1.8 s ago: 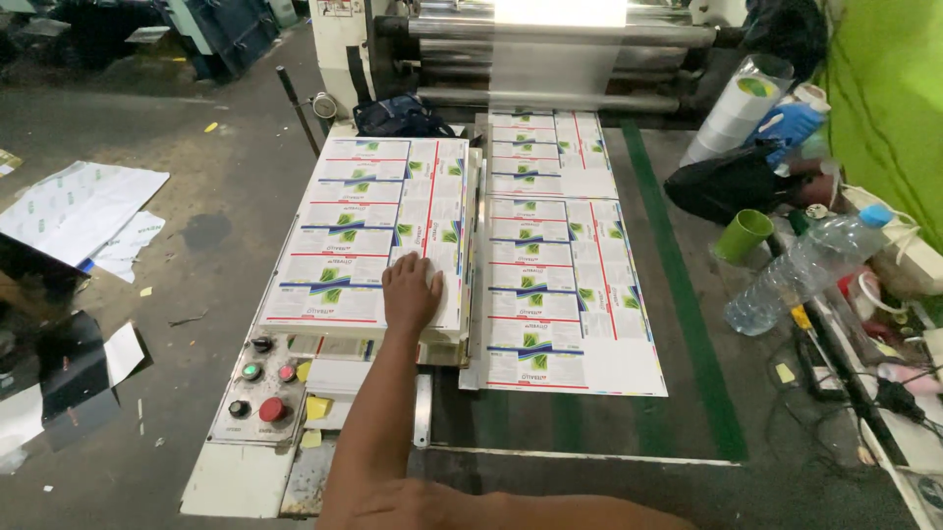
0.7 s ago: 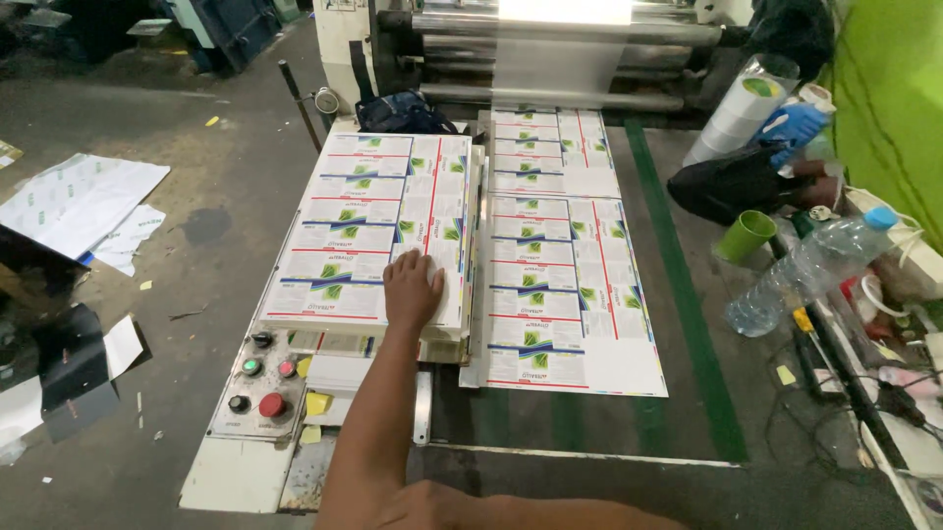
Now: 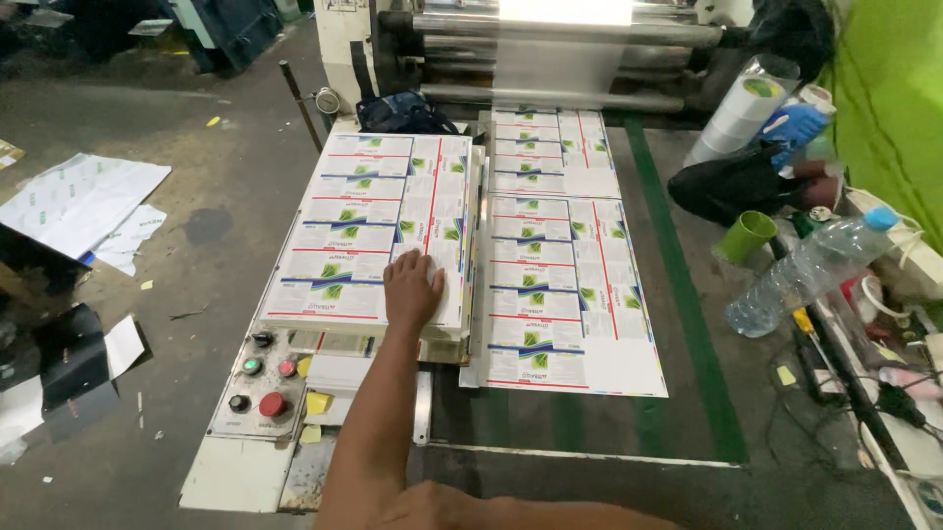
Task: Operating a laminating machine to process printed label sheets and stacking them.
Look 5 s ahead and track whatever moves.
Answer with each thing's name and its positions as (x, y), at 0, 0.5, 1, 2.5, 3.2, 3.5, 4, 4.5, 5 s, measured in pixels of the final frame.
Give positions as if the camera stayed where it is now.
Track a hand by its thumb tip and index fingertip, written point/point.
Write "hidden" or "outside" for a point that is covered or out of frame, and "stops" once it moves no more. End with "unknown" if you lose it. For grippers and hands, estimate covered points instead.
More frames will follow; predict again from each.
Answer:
right hand: outside (395, 528)/(378, 520) outside/(373, 524) outside/(374, 522) outside outside outside/(393, 529) outside/(403, 529) outside/(375, 520)

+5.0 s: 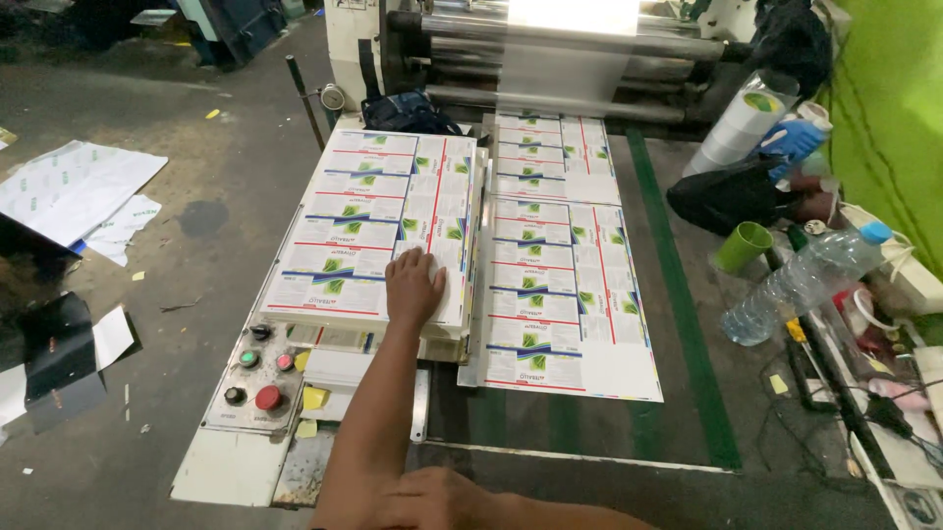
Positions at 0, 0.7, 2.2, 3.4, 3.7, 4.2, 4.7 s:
right hand: (387, 529)/(374, 518) outside/(366, 528) (360, 514)/(361, 465) (348, 496)/(363, 472) (339, 475)/(347, 445) (317, 496)/(336, 471) (319, 487)/(322, 455)

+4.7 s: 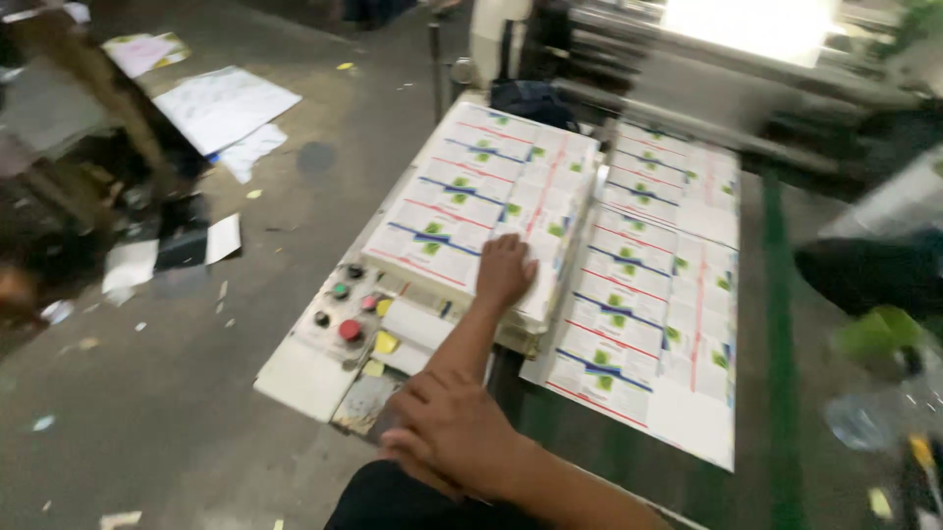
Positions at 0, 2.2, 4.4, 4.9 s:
printed label sheet: (488, 199) (515, 206) (491, 193) (498, 194)
left hand: (535, 265)/(524, 251) (554, 307)/(542, 282) (563, 306)/(541, 262) (567, 308)/(545, 263)
right hand: (389, 439)/(396, 411) (580, 500)/(578, 500) unknown

